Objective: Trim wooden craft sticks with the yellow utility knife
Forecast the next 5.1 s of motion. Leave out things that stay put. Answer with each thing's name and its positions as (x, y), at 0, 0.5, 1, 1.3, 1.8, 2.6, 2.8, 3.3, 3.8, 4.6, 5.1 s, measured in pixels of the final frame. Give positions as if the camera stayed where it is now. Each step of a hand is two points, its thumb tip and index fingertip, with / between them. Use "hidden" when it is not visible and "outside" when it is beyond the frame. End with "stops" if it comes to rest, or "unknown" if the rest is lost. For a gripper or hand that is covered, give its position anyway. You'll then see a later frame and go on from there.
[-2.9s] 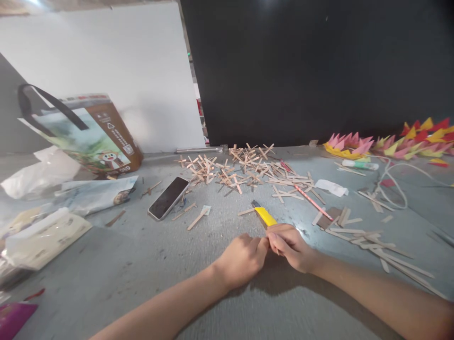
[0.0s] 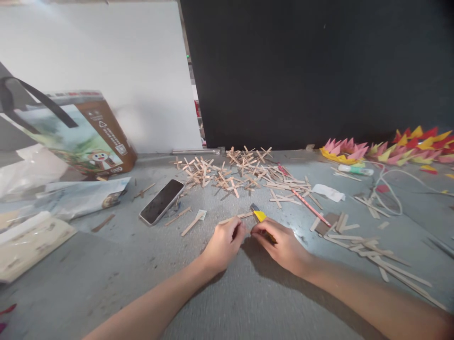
wooden craft stick: (249, 235) (248, 234) (248, 234) (243, 224) (250, 216) (260, 224) stops
left hand: (243, 225)/(239, 238) (243, 226)/(239, 240) (243, 227)/(238, 240) (234, 213)/(229, 228) (240, 216)/(236, 231) (253, 242)/(250, 248) stops
right hand: (256, 235)/(254, 237) (255, 234)/(253, 237) (255, 236)/(254, 240) (256, 234)/(256, 239) (260, 231)/(258, 220) (264, 224)/(262, 232) (260, 228)/(260, 236) (260, 228)/(262, 238) (260, 228)/(261, 236) (260, 228)/(262, 237) (259, 231)/(262, 241)

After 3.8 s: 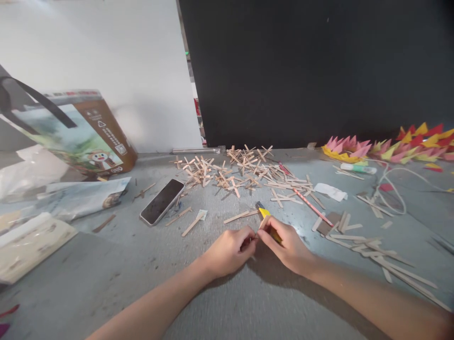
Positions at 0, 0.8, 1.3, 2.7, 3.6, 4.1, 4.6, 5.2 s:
yellow utility knife: (267, 217) (267, 217) (267, 217) (264, 231) (279, 243) (279, 243) (274, 249) (274, 254)
wooden craft stick: (262, 225) (262, 224) (261, 223) (237, 207) (245, 213) (245, 215) stops
left hand: (254, 243)/(253, 248) (254, 243)/(252, 248) (255, 244)/(251, 249) (245, 217)/(237, 206) (245, 233)/(246, 216) (248, 228)/(247, 216) stops
right hand: (262, 228)/(263, 237) (262, 228)/(264, 238) (261, 231)/(264, 241) (258, 257)/(258, 220) (268, 239)/(259, 225) (267, 241)/(258, 226) (268, 244)/(254, 227) (267, 249)/(254, 231)

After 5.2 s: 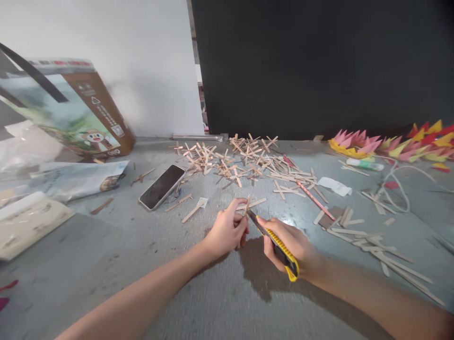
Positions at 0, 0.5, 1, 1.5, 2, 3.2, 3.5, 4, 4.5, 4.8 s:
yellow utility knife: (278, 246) (281, 233) (277, 237) (280, 224) (281, 225) (287, 244) (276, 245) (277, 247) (274, 244) (273, 247)
wooden craft stick: (247, 207) (245, 202) (245, 201) (243, 200) (244, 199) (249, 206) (253, 208) (261, 221) (262, 219) (259, 214)
left hand: (250, 217)/(249, 207) (251, 214)/(245, 205) (251, 214)/(245, 205) (252, 212)/(244, 205) (250, 211)/(244, 210) (256, 218)/(249, 216) (255, 222)/(252, 220) (253, 237)/(261, 228) (253, 236)/(264, 224) (256, 229)/(259, 221)
right hand: (267, 239)/(256, 221) (268, 231)/(261, 217) (263, 234)/(259, 220) (268, 223)/(262, 215) (270, 223)/(262, 213) (271, 231)/(261, 220) (265, 235)/(251, 218) (265, 235)/(258, 233) (270, 234)/(259, 231) (266, 235)/(260, 235)

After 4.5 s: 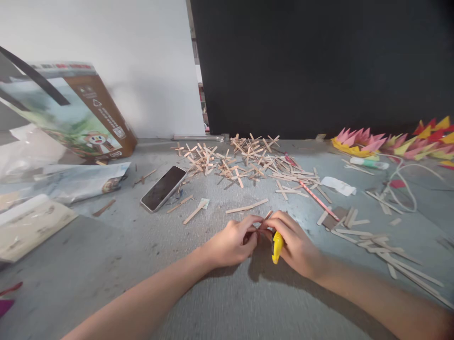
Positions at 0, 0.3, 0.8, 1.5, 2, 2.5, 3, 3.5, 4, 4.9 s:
yellow utility knife: (277, 246) (276, 249) (283, 251) (294, 240) (280, 237) (280, 239) (277, 248) (277, 251) (274, 251) (273, 250)
wooden craft stick: (265, 220) (261, 214) (250, 201) (249, 201) (247, 205) (254, 207) (255, 209) (253, 212) (252, 210) (249, 212)
left hand: (256, 237)/(267, 225) (259, 230)/(262, 222) (254, 215)/(249, 210) (249, 208)/(246, 207) (246, 205)/(245, 207) stops
right hand: (273, 235)/(262, 232) (268, 236)/(262, 237) (269, 239)/(264, 241) (283, 233)/(270, 225) (268, 236)/(259, 217) (265, 240)/(258, 219) (264, 240)/(253, 220) (264, 240)/(252, 222) (264, 241)/(250, 223) (265, 244)/(250, 223)

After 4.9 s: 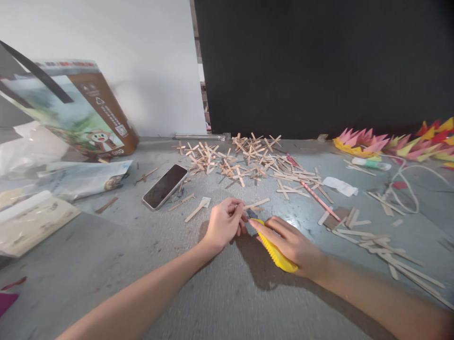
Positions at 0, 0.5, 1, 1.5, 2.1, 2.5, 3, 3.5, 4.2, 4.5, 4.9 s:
yellow utility knife: (274, 249) (276, 244) (277, 243) (278, 241) (280, 245) (278, 251) (281, 249) (280, 249) (279, 250) (280, 248) (283, 250)

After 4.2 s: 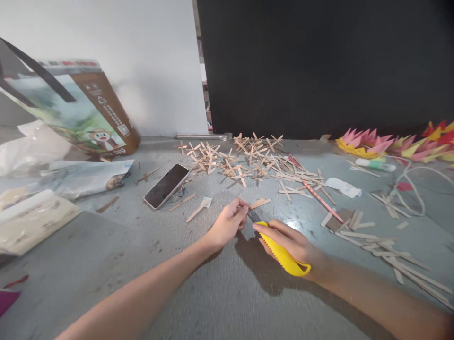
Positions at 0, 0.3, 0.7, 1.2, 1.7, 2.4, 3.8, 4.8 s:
yellow utility knife: (281, 252) (282, 250) (285, 252) (284, 250) (296, 259) (275, 243) (264, 221) (273, 214)
wooden craft stick: (256, 204) (255, 207) (255, 206) (255, 206) (258, 215) (260, 223) (246, 209) (209, 192)
left hand: (251, 205)/(248, 212) (251, 206)/(249, 213) (251, 207)/(250, 214) (252, 207)/(249, 214) (255, 213)/(256, 220) (260, 221)/(261, 230) (244, 199)/(245, 205) (224, 190)/(227, 201)
right hand: (267, 245)/(254, 227) (273, 244)/(258, 226) (271, 245)/(258, 229) (268, 243)/(256, 228) (278, 239)/(268, 227) (278, 234)/(260, 227) (269, 216)/(256, 216) (268, 210)/(260, 208)

